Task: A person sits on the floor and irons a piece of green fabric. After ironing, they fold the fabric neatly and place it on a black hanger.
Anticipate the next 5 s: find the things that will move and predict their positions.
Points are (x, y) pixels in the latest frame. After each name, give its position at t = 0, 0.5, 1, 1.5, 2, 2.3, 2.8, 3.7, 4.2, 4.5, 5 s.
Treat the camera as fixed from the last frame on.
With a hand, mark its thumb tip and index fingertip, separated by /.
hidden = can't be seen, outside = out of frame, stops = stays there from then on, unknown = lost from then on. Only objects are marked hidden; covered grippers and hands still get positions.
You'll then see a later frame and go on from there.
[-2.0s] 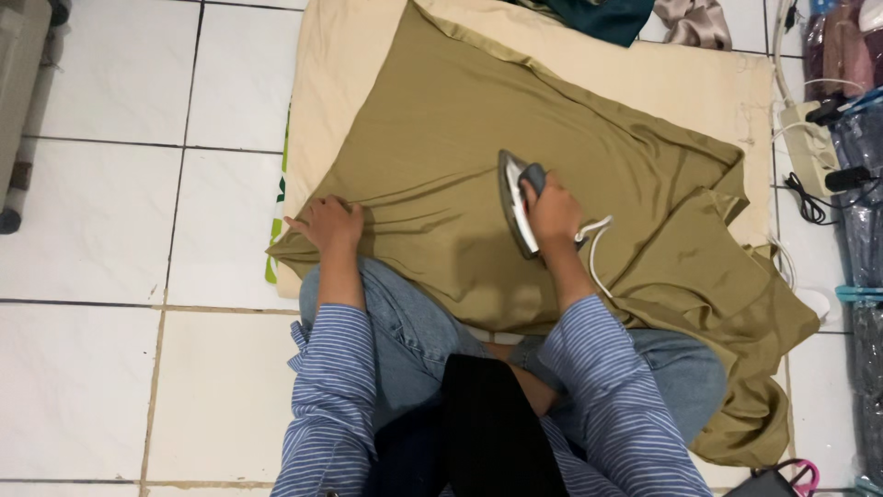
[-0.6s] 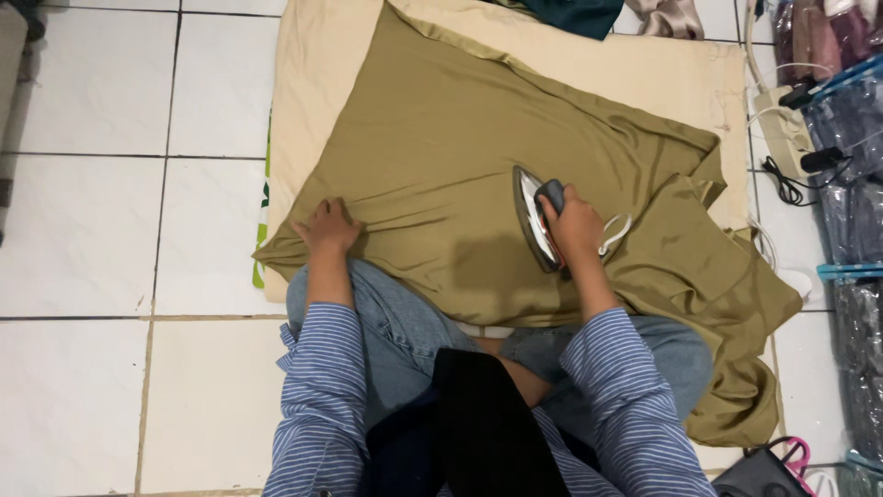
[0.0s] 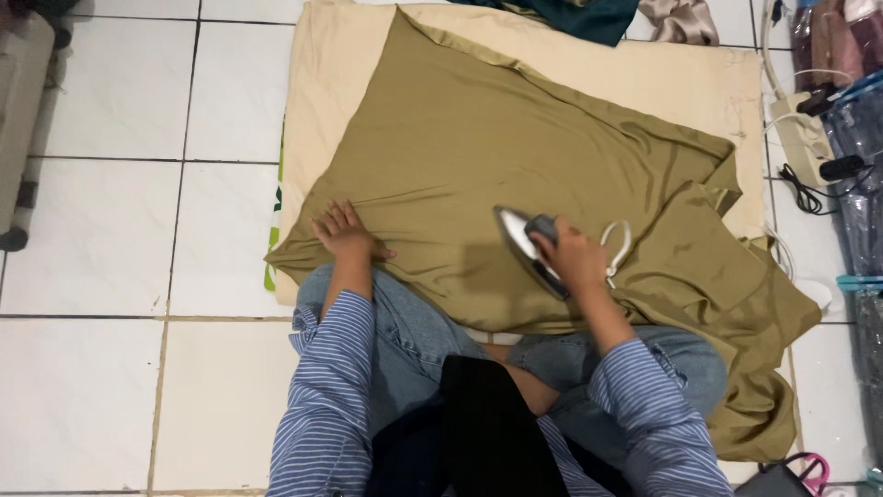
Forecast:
grey and white clothes iron: (535, 250) (591, 195) (524, 264) (532, 199) (550, 207) (512, 268) (518, 225) (489, 287) (508, 208) (525, 193) (490, 286)
left hand: (391, 257)/(343, 201) (392, 258)/(338, 199) (395, 261)/(338, 199) (395, 261)/(339, 198) (391, 265)/(339, 201) (377, 246)/(341, 198) (388, 270)/(342, 203) stops
right hand: (530, 238)/(559, 230) (594, 166)/(619, 175) (523, 264)/(537, 243) (525, 186)/(555, 180) (546, 191)/(574, 195) (504, 261)/(527, 252) (513, 214)/(542, 209) (491, 289)/(496, 270) (502, 200)/(529, 194) (520, 176)/(548, 179) (492, 290)/(511, 278)

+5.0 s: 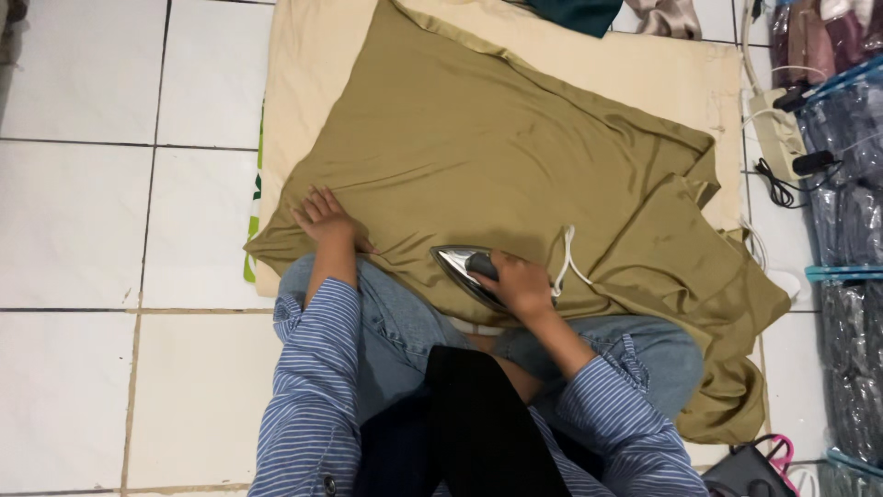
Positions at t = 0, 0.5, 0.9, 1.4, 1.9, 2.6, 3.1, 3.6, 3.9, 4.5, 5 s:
grey and white clothes iron: (475, 275) (508, 215) (514, 230) (478, 271) (510, 241) (464, 274) (533, 232) (477, 267) (475, 270) (507, 244) (450, 255)
left hand: (371, 255)/(323, 190) (374, 255)/(324, 190) (372, 223)/(326, 187) (364, 260)/(361, 248) (360, 288)/(365, 283) stops
right hand: (476, 278)/(495, 267) (504, 197)/(531, 199) (515, 213)/(519, 185) (480, 264)/(468, 240) (516, 229)/(511, 201) (474, 267)/(446, 254) (535, 215)/(534, 192) (481, 258)/(460, 239) (484, 258)/(459, 245) (511, 236)/(507, 203) (453, 250)/(438, 219)

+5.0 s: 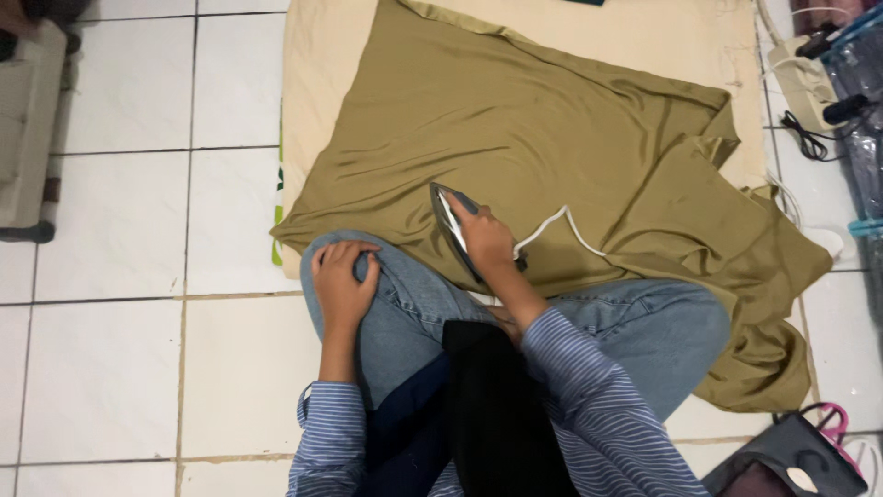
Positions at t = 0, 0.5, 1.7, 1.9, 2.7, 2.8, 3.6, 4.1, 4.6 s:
grey and white clothes iron: (461, 229) (521, 213) (508, 217) (515, 217) (465, 230) (482, 227) (468, 231) (491, 227) (577, 215)
right hand: (464, 225)/(447, 194) (526, 204)/(521, 172) (513, 211)/(506, 179) (519, 210)/(514, 178) (469, 227)/(453, 195) (488, 221)/(475, 190) (471, 227)/(457, 196) (496, 220)/(484, 191) (590, 199)/(591, 175)

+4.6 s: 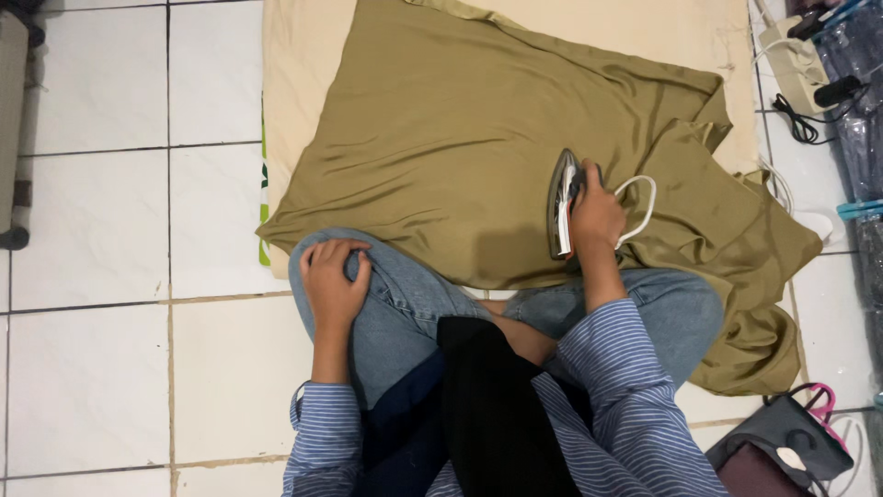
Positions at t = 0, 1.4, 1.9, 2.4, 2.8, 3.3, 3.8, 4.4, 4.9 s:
grey and white clothes iron: (570, 204) (569, 184) (502, 156) (467, 161) (556, 164) (475, 194) (449, 204) (541, 191) (438, 219)
right hand: (583, 188)/(583, 163) (584, 165)/(588, 139) (505, 145)/(504, 113) (473, 154)/(461, 121) (565, 147)/(567, 122) (479, 187)/(471, 156) (457, 192)/(435, 166) (548, 181)/(549, 150) (438, 214)/(418, 184)

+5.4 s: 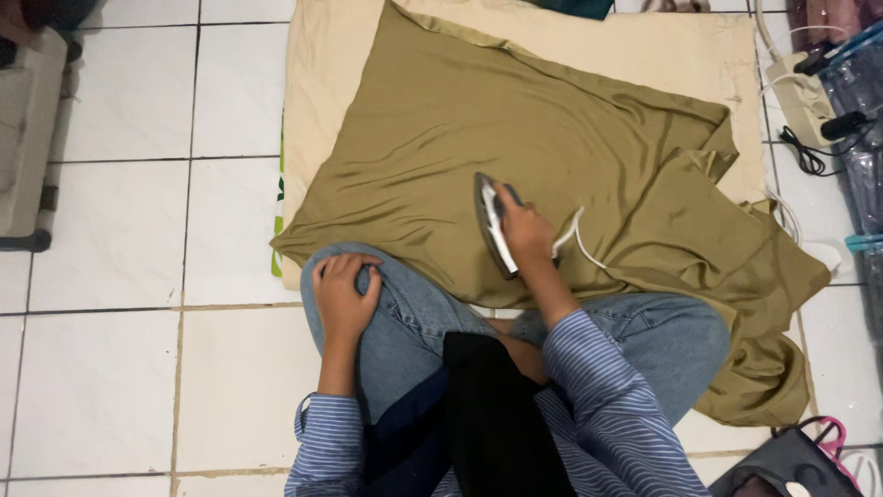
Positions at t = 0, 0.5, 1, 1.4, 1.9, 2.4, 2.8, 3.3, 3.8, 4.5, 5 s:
grey and white clothes iron: (498, 224) (498, 233) (463, 254) (538, 215) (482, 201) (439, 214) (534, 208) (472, 251) (491, 229) (508, 220) (461, 228)
right hand: (508, 218)/(497, 186) (506, 226)/(495, 197) (471, 252)/(445, 237) (546, 201)/(540, 177) (487, 188)/(482, 161) (447, 206)/(424, 177) (544, 196)/(540, 167) (478, 246)/(457, 230) (497, 228)/(480, 201) (513, 208)/(504, 180) (465, 220)/(449, 190)

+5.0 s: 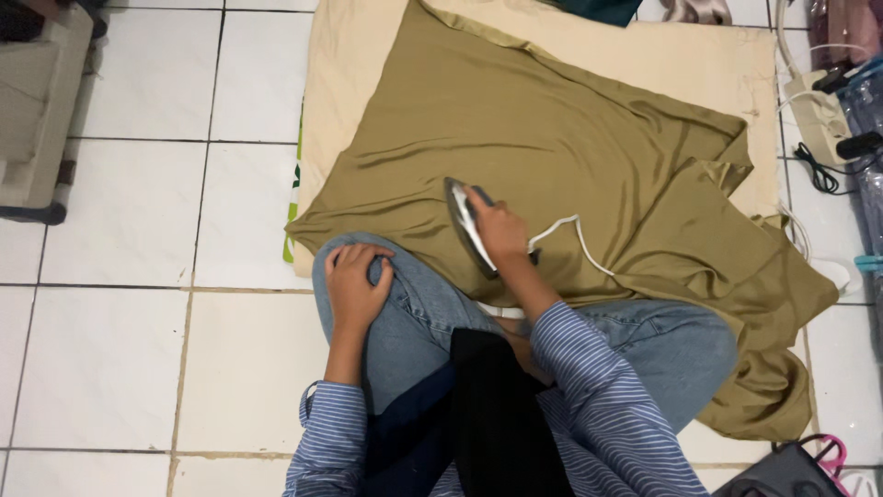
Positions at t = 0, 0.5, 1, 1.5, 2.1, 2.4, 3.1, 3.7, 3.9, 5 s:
grey and white clothes iron: (475, 225) (564, 223) (480, 210) (439, 221) (560, 212) (499, 221) (496, 223) (528, 202) (485, 209) (561, 212)
right hand: (479, 217)/(466, 186) (576, 209)/(578, 184) (486, 201)/(479, 170) (450, 213)/(429, 183) (570, 197)/(573, 173) (506, 208)/(497, 183) (507, 216)/(497, 188) (537, 193)/(534, 163) (492, 204)/(484, 171) (574, 194)/(576, 170)

